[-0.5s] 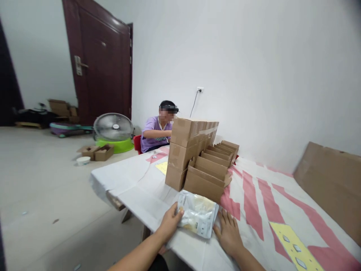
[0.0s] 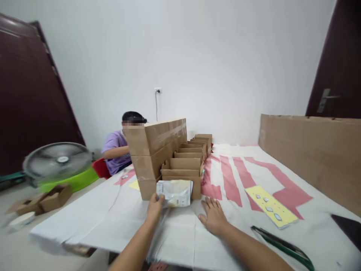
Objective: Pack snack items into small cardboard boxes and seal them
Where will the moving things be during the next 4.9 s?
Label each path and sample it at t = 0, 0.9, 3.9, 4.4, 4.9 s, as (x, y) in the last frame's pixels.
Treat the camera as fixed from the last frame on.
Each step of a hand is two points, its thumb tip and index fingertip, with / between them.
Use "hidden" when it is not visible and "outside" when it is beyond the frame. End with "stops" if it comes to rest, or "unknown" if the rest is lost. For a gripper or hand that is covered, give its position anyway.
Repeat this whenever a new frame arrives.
white and yellow snack pouch: (175, 193) (181, 194) (186, 194) stops
left hand: (163, 195)/(164, 194) (170, 193)/(170, 191) stops

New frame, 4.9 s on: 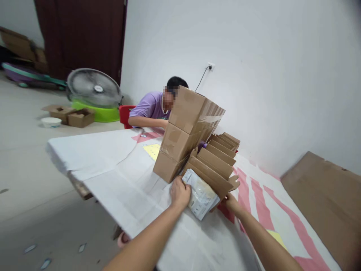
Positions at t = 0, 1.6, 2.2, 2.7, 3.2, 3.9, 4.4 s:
white and yellow snack pouch: (200, 194) (199, 188) (197, 186) (200, 182) stops
small open cardboard box: hidden (211, 172) (213, 172) (214, 168) (214, 167) (211, 165) (211, 165)
left hand: (185, 184)/(183, 178) (193, 186)/(188, 173) (197, 202)/(199, 183) (196, 196)/(204, 181) (199, 198)/(205, 182) (200, 199)/(211, 185) (202, 199)/(209, 185)

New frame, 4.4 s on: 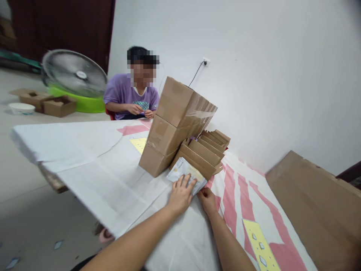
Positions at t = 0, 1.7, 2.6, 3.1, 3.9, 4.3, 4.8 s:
white and yellow snack pouch: (187, 175) (196, 170) (188, 179) (188, 178) (187, 174) (189, 176) (189, 176)
left hand: (188, 192)/(195, 179) (179, 178)/(178, 161) (176, 188)/(174, 169) (177, 187)/(174, 169) (180, 185)/(176, 167) (182, 187)/(181, 170) (183, 191)/(188, 178)
right hand: (199, 191)/(201, 194) (198, 185)/(201, 181) (191, 190)/(197, 185) (191, 190)/(196, 186) (190, 189)/(197, 184) (194, 188)/(199, 184) (194, 189)/(201, 185)

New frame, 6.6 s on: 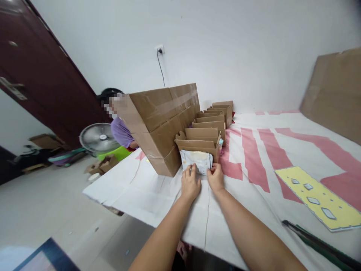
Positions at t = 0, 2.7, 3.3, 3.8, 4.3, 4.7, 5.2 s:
white and yellow snack pouch: (196, 162) (187, 165) stops
small taped cardboard box: hidden (185, 223) (224, 219) (218, 226) (216, 229) stops
green utility knife: (322, 248) hidden hidden (315, 244) (198, 200) (201, 186) (205, 185)
left hand: (198, 179)/(195, 165) (232, 256)/(243, 233) (191, 201)/(204, 186) (192, 206)/(203, 180) stops

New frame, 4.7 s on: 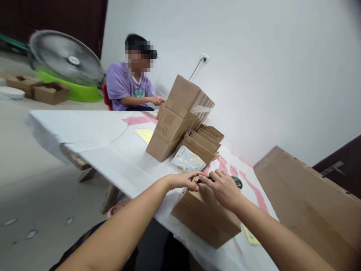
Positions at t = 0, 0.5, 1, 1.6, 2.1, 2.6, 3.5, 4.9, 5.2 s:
green utility knife: (222, 180) (225, 181) (245, 194) (239, 248) (247, 254) hidden hidden hidden hidden
left hand: (197, 191)/(207, 176) (199, 191)/(206, 177) (200, 191)/(205, 177) (201, 177)/(205, 176) (199, 180)/(206, 176) (201, 182)/(206, 179) (201, 188)/(205, 179) stops
right hand: (209, 184)/(201, 176) (210, 187)/(202, 180) (231, 198)/(219, 193) (239, 249)/(233, 234) (229, 186)/(227, 182) (203, 186)/(200, 185) (204, 191)/(203, 189) (203, 191)/(203, 188) (202, 188)/(203, 189)

